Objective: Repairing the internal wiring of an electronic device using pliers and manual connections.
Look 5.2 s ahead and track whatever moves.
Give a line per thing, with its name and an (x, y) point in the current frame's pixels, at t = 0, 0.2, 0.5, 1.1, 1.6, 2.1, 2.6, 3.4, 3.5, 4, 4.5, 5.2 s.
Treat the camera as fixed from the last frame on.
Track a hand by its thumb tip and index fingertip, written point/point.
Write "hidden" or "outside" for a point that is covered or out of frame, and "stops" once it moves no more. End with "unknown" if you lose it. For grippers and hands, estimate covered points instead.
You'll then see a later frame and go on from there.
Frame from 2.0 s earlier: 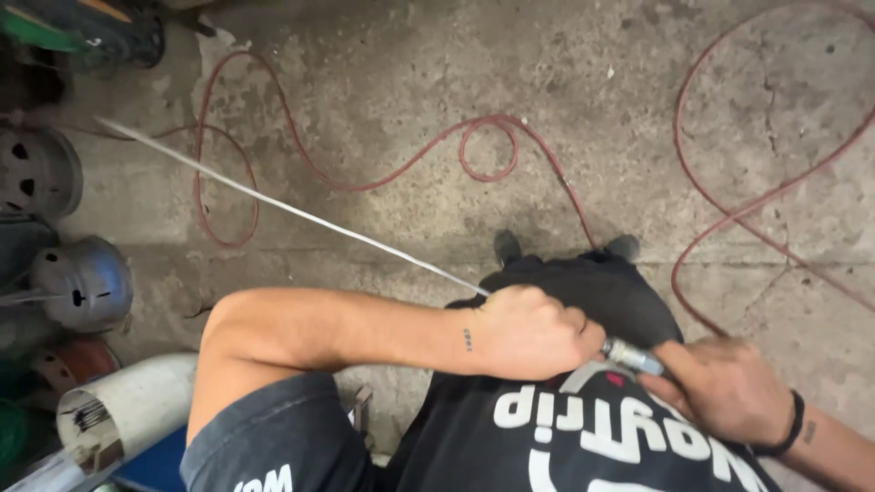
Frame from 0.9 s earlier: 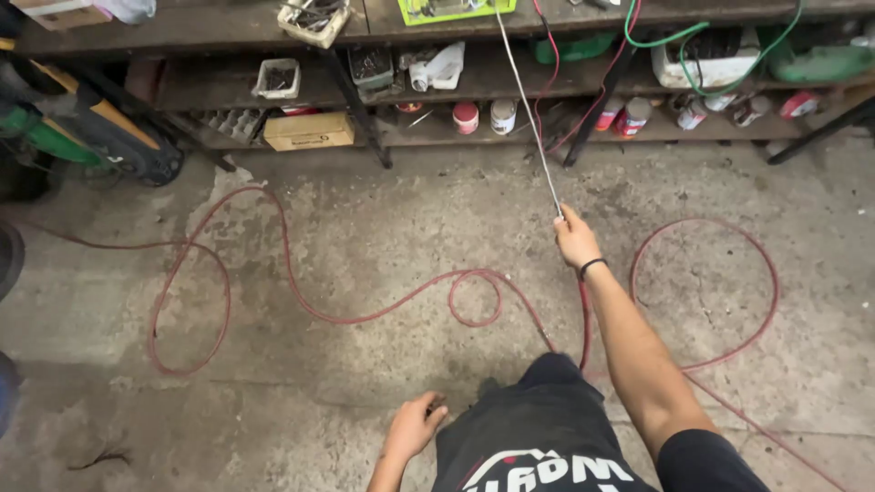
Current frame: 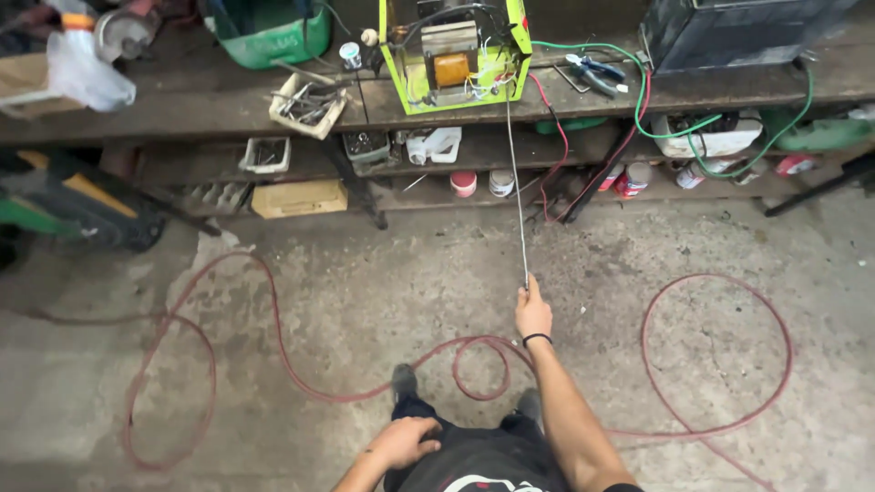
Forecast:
air blow gun with long metal nozzle: (518, 191) (516, 194) (511, 207) (503, 211) (515, 216) (499, 216) (464, 207) (447, 185) (458, 188) (450, 191) (462, 198) (474, 205)
red air hose: (498, 340) (479, 338) (458, 324) (442, 323) (450, 322) (454, 322) (461, 328) (463, 330) (465, 331) (472, 329) (474, 330) (464, 329)
left hand: (440, 443)/(441, 430) (373, 404)/(378, 394) (330, 388)/(337, 380) (343, 377)/(349, 371) (369, 382)/(373, 378) (361, 381)/(365, 381) (353, 387)/(356, 389) (347, 404)/(351, 403) (348, 401)/(351, 399) (354, 389)/(355, 391) (357, 388)/(359, 389) (364, 390)/(367, 390)
right hand: (521, 290)/(528, 273) (517, 284)/(526, 274) (506, 311)/(518, 301) (509, 326)/(513, 314) (527, 341)/(529, 329) (523, 344)/(522, 330) (496, 305)/(495, 298) (475, 270)/(473, 263) (479, 273)/(477, 265) (482, 282)/(478, 275) (495, 295)/(494, 286) (514, 305)/(515, 299)

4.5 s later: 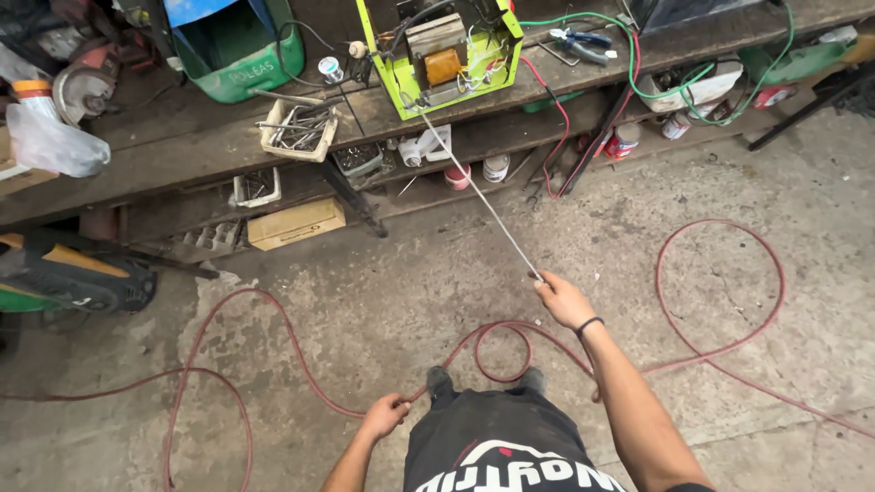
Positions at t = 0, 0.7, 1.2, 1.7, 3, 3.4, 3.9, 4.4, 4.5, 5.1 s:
air blow gun with long metal nozzle: (481, 195) (497, 201) (495, 215) (486, 208) (502, 197) (492, 182) (487, 165) (458, 140) (476, 149) (535, 172)
red air hose: (521, 324) (513, 325) (511, 326) (513, 325) (509, 323) (512, 325) (502, 329) stops
right hand: (536, 285)/(530, 277) (560, 292)/(556, 286) (563, 318)/(552, 311) (555, 309)/(549, 302) (580, 309)/(561, 303) (566, 292)/(548, 288) (556, 281)/(542, 273) (530, 251)/(518, 244) (538, 262)/(529, 252) (575, 303)/(564, 291)

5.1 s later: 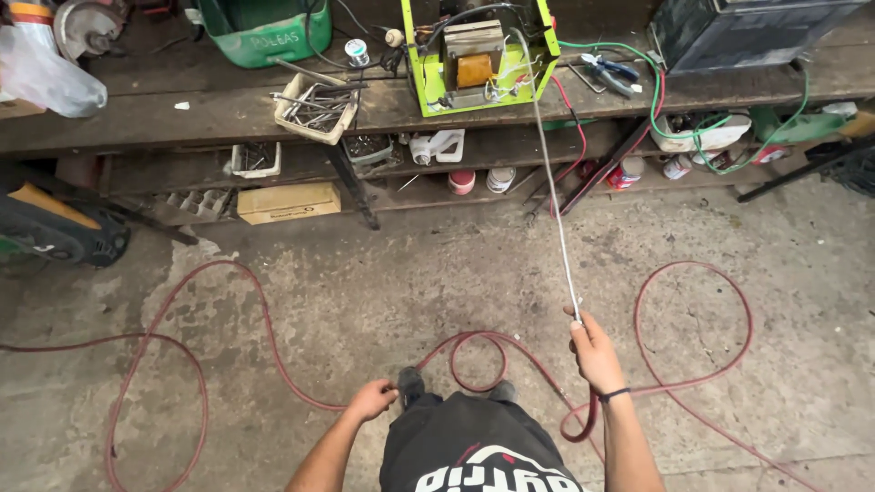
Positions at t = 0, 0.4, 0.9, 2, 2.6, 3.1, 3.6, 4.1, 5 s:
air blow gun with long metal nozzle: (552, 189) (533, 217) (545, 180) (550, 216) (538, 225) (481, 235) (483, 219) (482, 202) (499, 234)
red air hose: (496, 335) (498, 333) (494, 333) (479, 326) (483, 329) (482, 329) (489, 331) (498, 334) (520, 336)
left hand: (398, 392)/(400, 395) (400, 399)/(403, 400) (403, 394)/(405, 395) (364, 364)/(365, 367) (358, 369)/(361, 370) (362, 371)/(363, 373) (373, 379)/(374, 381) (380, 404)/(382, 404) (484, 340)/(499, 294)
right hand: (573, 324)/(562, 310) (571, 334)/(561, 321) (572, 329)/(575, 313) (548, 356)/(558, 346) (543, 341)/(551, 332) (515, 363)/(515, 350) (518, 325)/(512, 316) (524, 296)/(518, 289) (550, 350)/(548, 337)

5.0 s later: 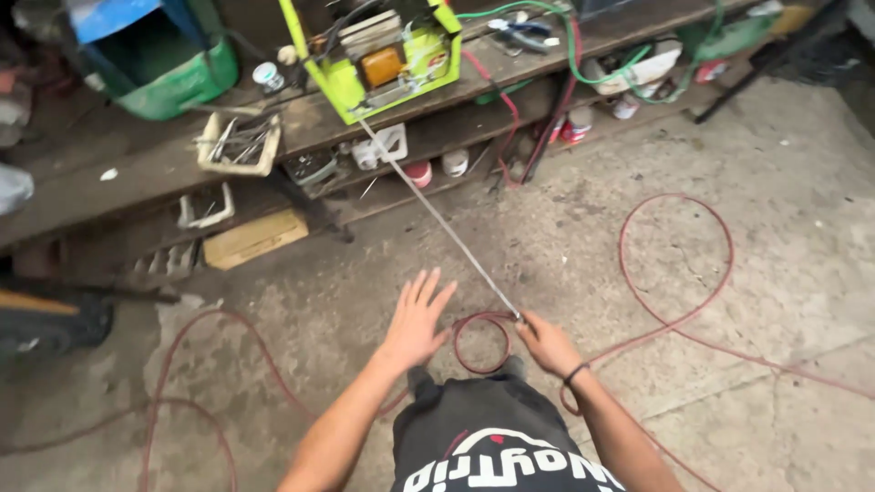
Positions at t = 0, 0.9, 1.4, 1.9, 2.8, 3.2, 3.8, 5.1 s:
air blow gun with long metal nozzle: (444, 225) (518, 279) (445, 247) (140, 244) (169, 230) (168, 190) (165, 170) (173, 123)
red air hose: (499, 316) hidden hidden (454, 320) (545, 137) stops
lime-green open electronic device: (376, 52) (376, 52) (376, 52) (376, 52) (376, 52) (374, 63) (385, 89) outside
left hand: (450, 333)/(453, 285) (505, 251)/(479, 232) (439, 239)/(409, 234) (195, 305)/(203, 303) (185, 224)/(157, 211) (180, 185)/(161, 159) (152, 135)/(150, 129) outside/(301, 3)

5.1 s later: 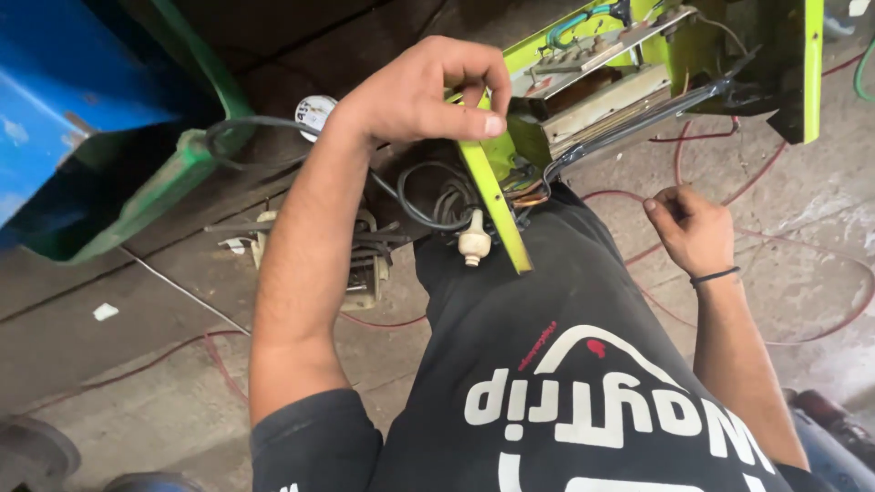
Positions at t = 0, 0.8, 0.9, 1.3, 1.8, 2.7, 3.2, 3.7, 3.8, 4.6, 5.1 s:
lime-green open electronic device: (622, 109) (608, 120) (600, 119) (568, 128) (579, 118) (576, 110) stops
left hand: (499, 130)/(498, 117) (464, 129)/(437, 88) (474, 149)/(436, 107) (544, 161)/(435, 115) (554, 159)/(448, 110) (588, 162)/(637, 132) (563, 173)/(622, 134) (595, 169)/(604, 128) (602, 158)/(585, 143) (616, 148)/(602, 142) (739, 229)/(730, 198)
right hand: (650, 205)/(659, 208) (647, 168)/(643, 161) (646, 156)/(654, 152) (645, 147)/(651, 129) (660, 155)/(668, 141) (764, 103)/(769, 72) (712, 97)/(674, 86) (664, 112)/(671, 98) (658, 110)/(667, 102) (641, 119)/(677, 115) (681, 164)/(669, 148)

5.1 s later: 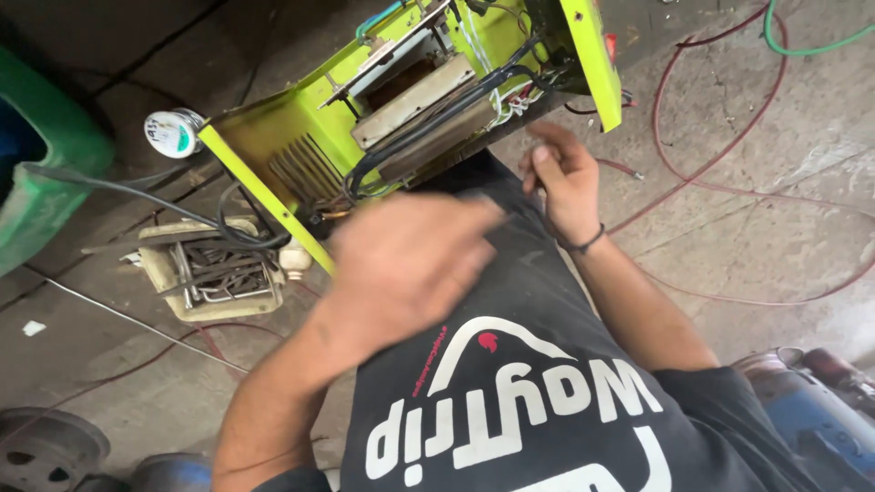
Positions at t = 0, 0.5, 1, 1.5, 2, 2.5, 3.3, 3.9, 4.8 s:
left hand: (487, 240)/(490, 204) (539, 179)/(504, 95) (532, 169)/(507, 103) (533, 171)/(510, 110) (502, 163)/(498, 115) (448, 230)/(447, 193) (364, 315)/(359, 300) (379, 330)/(378, 316) (467, 320)/(459, 310)
right hand: (535, 149)/(530, 132) (532, 92)/(531, 91) (547, 82)/(534, 82) (546, 88)/(538, 92) (519, 106)/(527, 94) (543, 140)/(508, 159) (518, 288)/(525, 275) (535, 331)/(534, 317) (599, 330)/(596, 317)

